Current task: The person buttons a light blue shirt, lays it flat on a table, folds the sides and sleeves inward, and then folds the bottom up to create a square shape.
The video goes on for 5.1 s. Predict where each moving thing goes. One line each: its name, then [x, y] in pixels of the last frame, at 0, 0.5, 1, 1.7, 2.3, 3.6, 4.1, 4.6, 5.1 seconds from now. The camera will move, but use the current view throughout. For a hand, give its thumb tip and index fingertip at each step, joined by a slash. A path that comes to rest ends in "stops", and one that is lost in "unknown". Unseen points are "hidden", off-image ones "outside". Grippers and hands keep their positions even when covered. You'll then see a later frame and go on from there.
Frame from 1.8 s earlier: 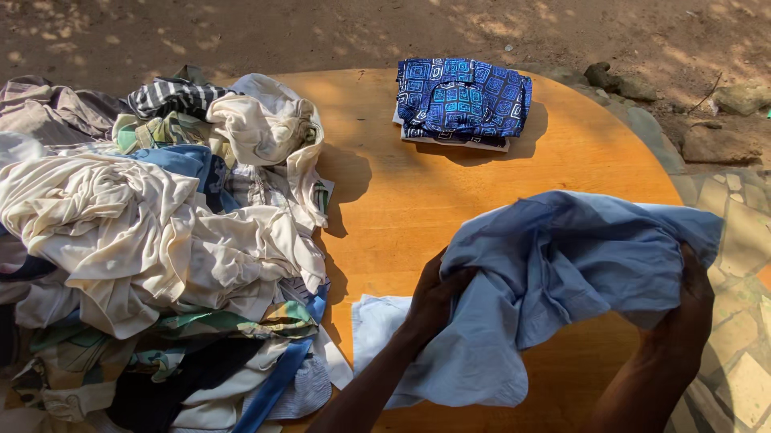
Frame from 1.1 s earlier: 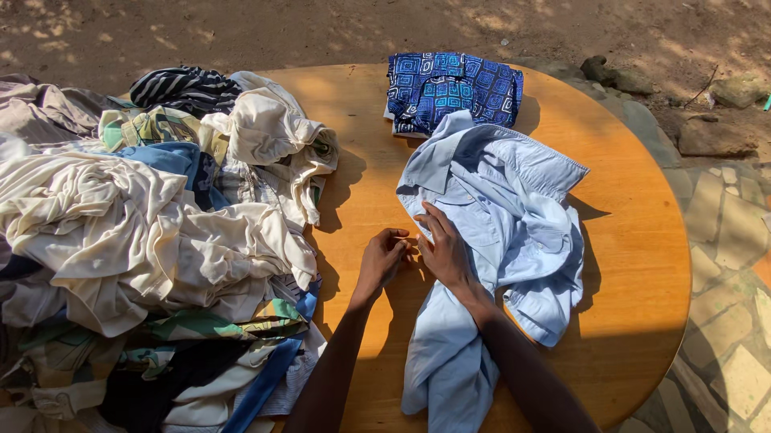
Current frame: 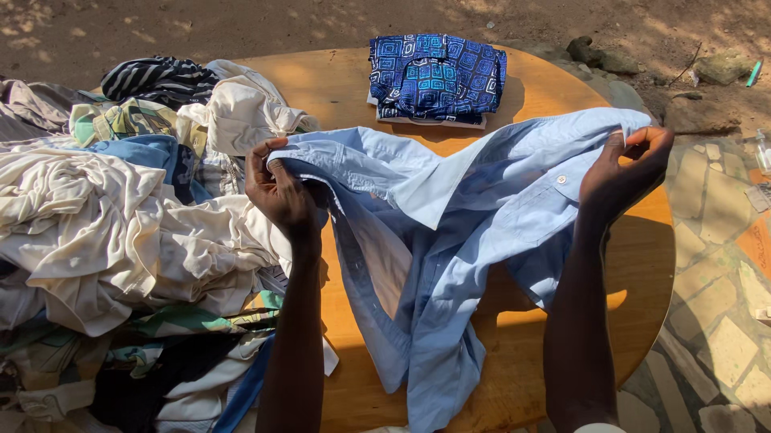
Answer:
light blue button-up shirt: [452, 235] [431, 235] [430, 237] [441, 231] [452, 236] [425, 231] [452, 223] [446, 221] [442, 223]
left hand: [275, 158]/[285, 142] [376, 214]/[363, 187] [321, 202]/[325, 202] [401, 262]/[396, 237] [388, 224]/[375, 214] [350, 194]/[345, 185] [365, 148]/[358, 152] [367, 158]/[356, 166] [360, 184]/[356, 188]
right hand: [618, 138]/[630, 151] [498, 208]/[504, 205] [540, 215]/[553, 213] [432, 228]/[435, 217] [507, 200]/[490, 188] [444, 198]/[439, 189] [410, 208]/[430, 205] [425, 193]/[439, 205] [459, 184]/[469, 173]

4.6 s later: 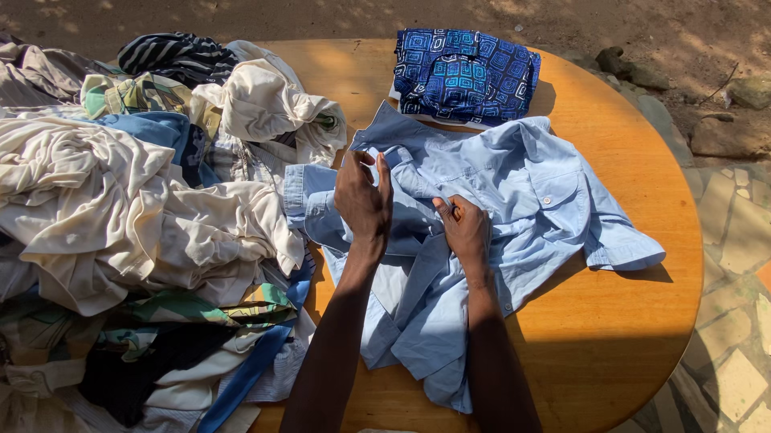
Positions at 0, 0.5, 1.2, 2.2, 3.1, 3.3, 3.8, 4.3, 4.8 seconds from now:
light blue button-up shirt: [458, 229] [453, 231] [460, 233] [459, 243] [467, 242] [467, 240] stops
left hand: [381, 158]/[369, 166] [372, 185]/[367, 189] [394, 200]/[389, 201] [404, 229]/[396, 201] [413, 200]/[416, 205] [392, 191]/[398, 202] [398, 198]/[393, 202] [392, 190]/[384, 199] [437, 220]/[419, 193]
right hand: [438, 198]/[451, 211] [474, 192]/[485, 181] [453, 200]/[449, 200] [506, 191]/[497, 196] [485, 188]/[468, 198] [453, 188]/[458, 194] [442, 207]/[441, 196] [461, 195]/[445, 189] [478, 196]/[469, 185]

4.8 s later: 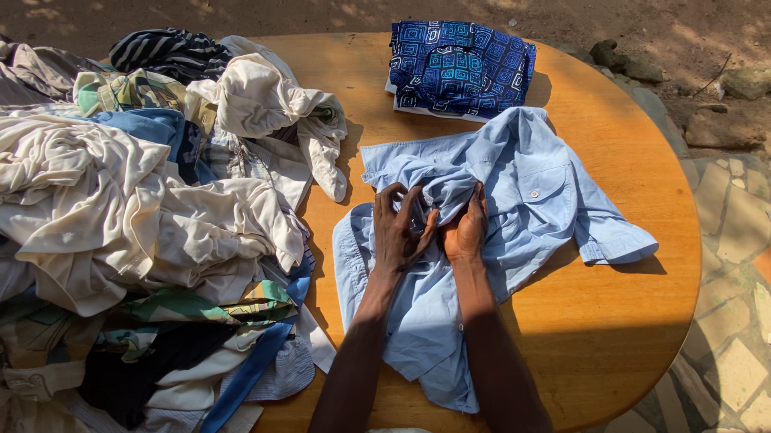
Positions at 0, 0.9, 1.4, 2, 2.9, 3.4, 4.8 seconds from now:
light blue button-up shirt: [464, 229] [463, 237] [464, 231] [467, 231] [465, 229] [467, 230] [418, 263]
left hand: [435, 213]/[417, 186] [373, 199]/[380, 195] [386, 203]/[387, 184] [415, 208]/[404, 189] [409, 217]/[407, 210] [366, 204]/[359, 195] [442, 177]/[430, 172]
right hand: [476, 189]/[467, 179] [437, 203]/[457, 199] [458, 189]/[447, 189] [429, 212]/[428, 190] [445, 211]/[447, 192] [430, 209]/[430, 188] [524, 177]/[542, 172]

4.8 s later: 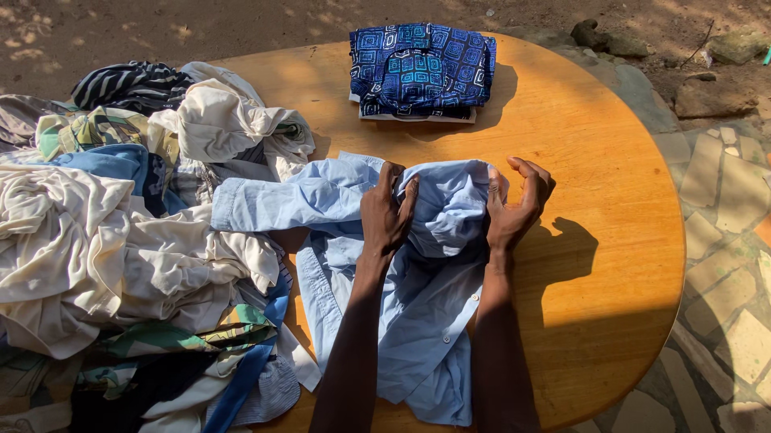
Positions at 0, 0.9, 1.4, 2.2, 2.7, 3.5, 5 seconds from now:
light blue button-up shirt: [398, 265] [379, 256] [371, 266] [385, 255] [388, 257] [386, 262] [377, 264]
left hand: [413, 179]/[402, 175] [490, 263]/[480, 250] [449, 246]/[438, 200] [334, 169]/[341, 172] [299, 195]/[309, 156] [402, 184]/[387, 172] [384, 190]/[387, 191]
right hand: [493, 171]/[511, 165] [431, 227]/[425, 227] [434, 209]/[429, 202] [515, 178]/[534, 150] [474, 184]/[515, 164] [417, 188]/[423, 179] [412, 195]/[415, 187]

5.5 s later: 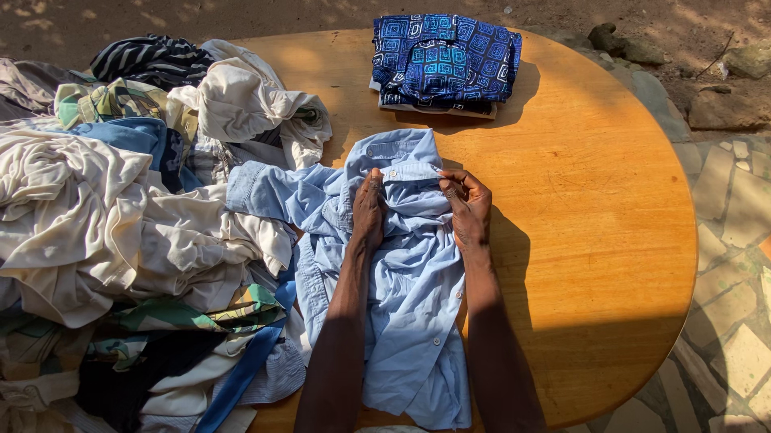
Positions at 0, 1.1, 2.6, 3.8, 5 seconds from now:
light blue button-up shirt: [392, 259] [389, 257] [385, 258] [369, 177] [399, 150]
left hand: [377, 173]/[386, 183] [410, 199]/[410, 178] [427, 219]/[419, 187] [304, 166]/[308, 157] [353, 217]/[347, 210]
right hand: [442, 181]/[443, 176] [454, 177]/[466, 160] [504, 173]/[496, 175] [615, 158]/[608, 155] [543, 152]/[536, 166]

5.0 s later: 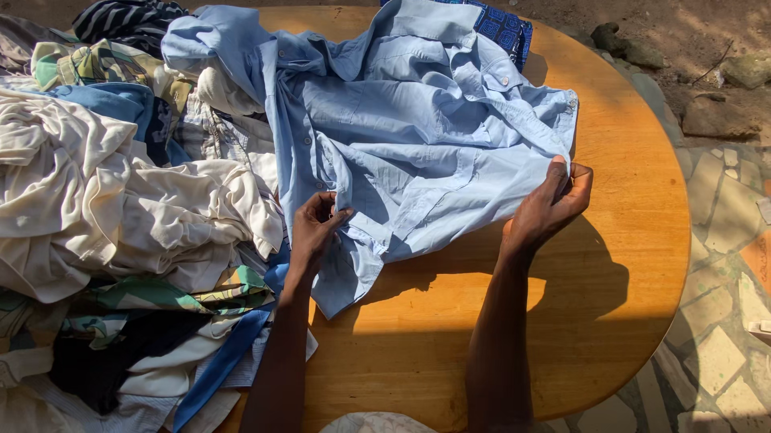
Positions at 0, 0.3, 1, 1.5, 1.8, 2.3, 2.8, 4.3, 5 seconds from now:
light blue button-up shirt: [404, 144] [388, 142] stops
left hand: [351, 212]/[345, 204] [338, 206]/[346, 200] [346, 201]/[348, 205] [321, 205]/[328, 201] [341, 204]/[328, 191] [329, 198]/[327, 191] [334, 202]/[330, 196] [369, 214]/[363, 212] [363, 218]/[361, 215]
right hand: [554, 156]/[546, 170] [369, 224]/[360, 193] [386, 221]/[403, 221] [347, 281]/[333, 249] [367, 245]/[371, 237] [347, 231]/[352, 229] [367, 213]/[400, 188] [380, 213]/[378, 206] [370, 224]/[370, 218]

